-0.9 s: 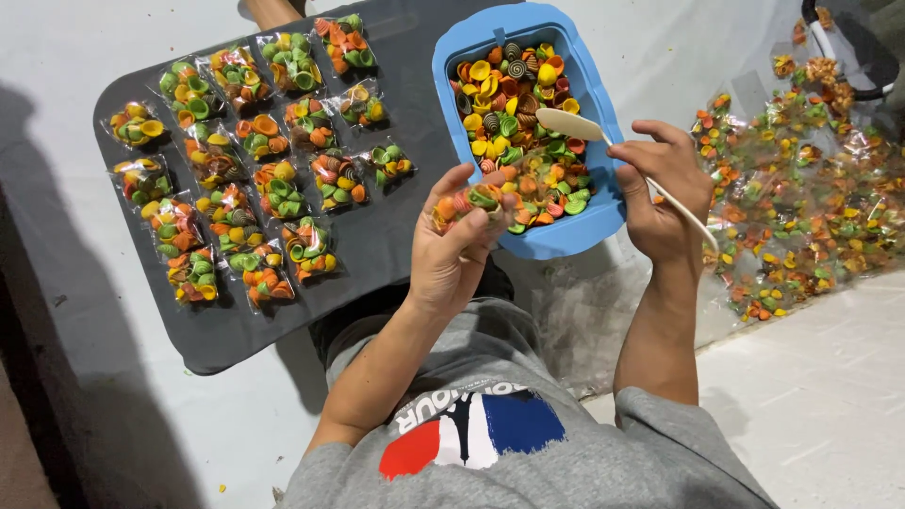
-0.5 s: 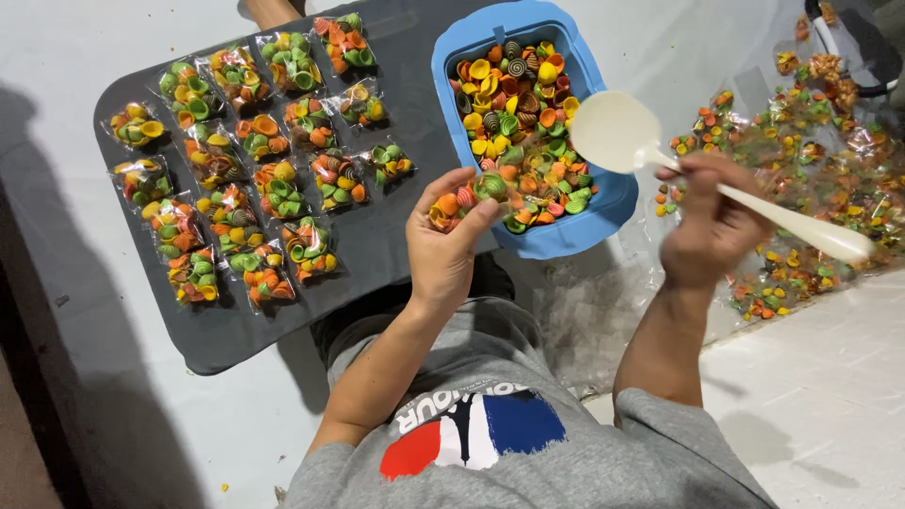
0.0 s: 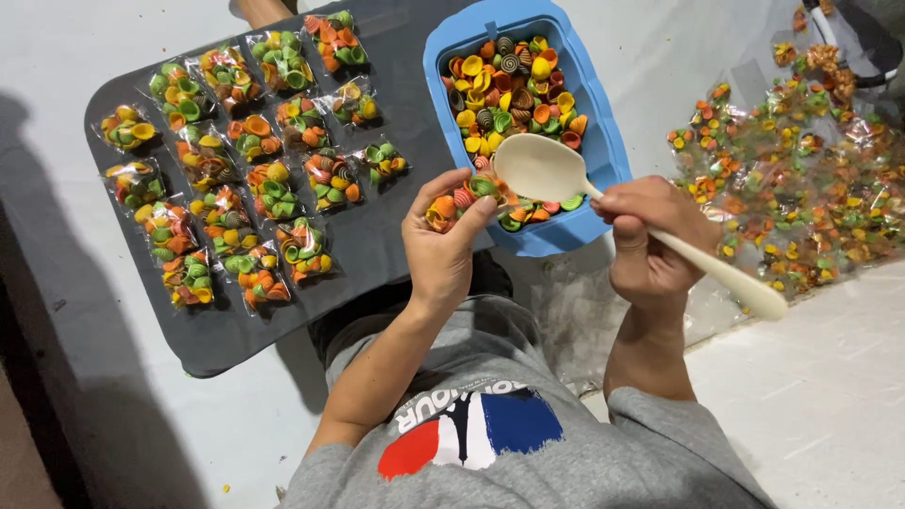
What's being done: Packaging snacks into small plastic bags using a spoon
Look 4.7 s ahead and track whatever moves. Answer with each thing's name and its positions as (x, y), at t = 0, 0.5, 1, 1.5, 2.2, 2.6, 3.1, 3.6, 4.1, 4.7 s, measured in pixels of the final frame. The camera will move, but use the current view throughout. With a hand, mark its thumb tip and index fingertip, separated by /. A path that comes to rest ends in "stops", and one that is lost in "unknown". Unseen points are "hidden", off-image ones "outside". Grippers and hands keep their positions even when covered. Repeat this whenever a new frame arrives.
cream plastic spoon: (629, 219) (636, 210) (644, 196) (614, 187) (566, 186) stops
small clear bag of colorful snacks: (465, 199) (466, 197) (464, 194) (449, 193) (412, 217) (358, 255) (354, 301) (368, 313) (366, 351) (387, 342)
left hand: (488, 201)/(464, 171) (490, 201)/(463, 171) (485, 198)/(462, 169) (437, 188)/(433, 156) (386, 211)/(395, 176) (333, 258)/(335, 227) (342, 301)/(338, 274) (380, 321)/(362, 293) (347, 336)/(353, 325) (353, 330)/(367, 324)
right hand: (616, 215)/(602, 204) (629, 197)/(602, 196) (640, 175)/(616, 182) (605, 178)/(596, 168) (579, 257)/(560, 167) (685, 390)/(689, 326) (366, 346)/(368, 274) (372, 308)/(369, 309) (369, 329)/(362, 332) (398, 305)/(381, 305)

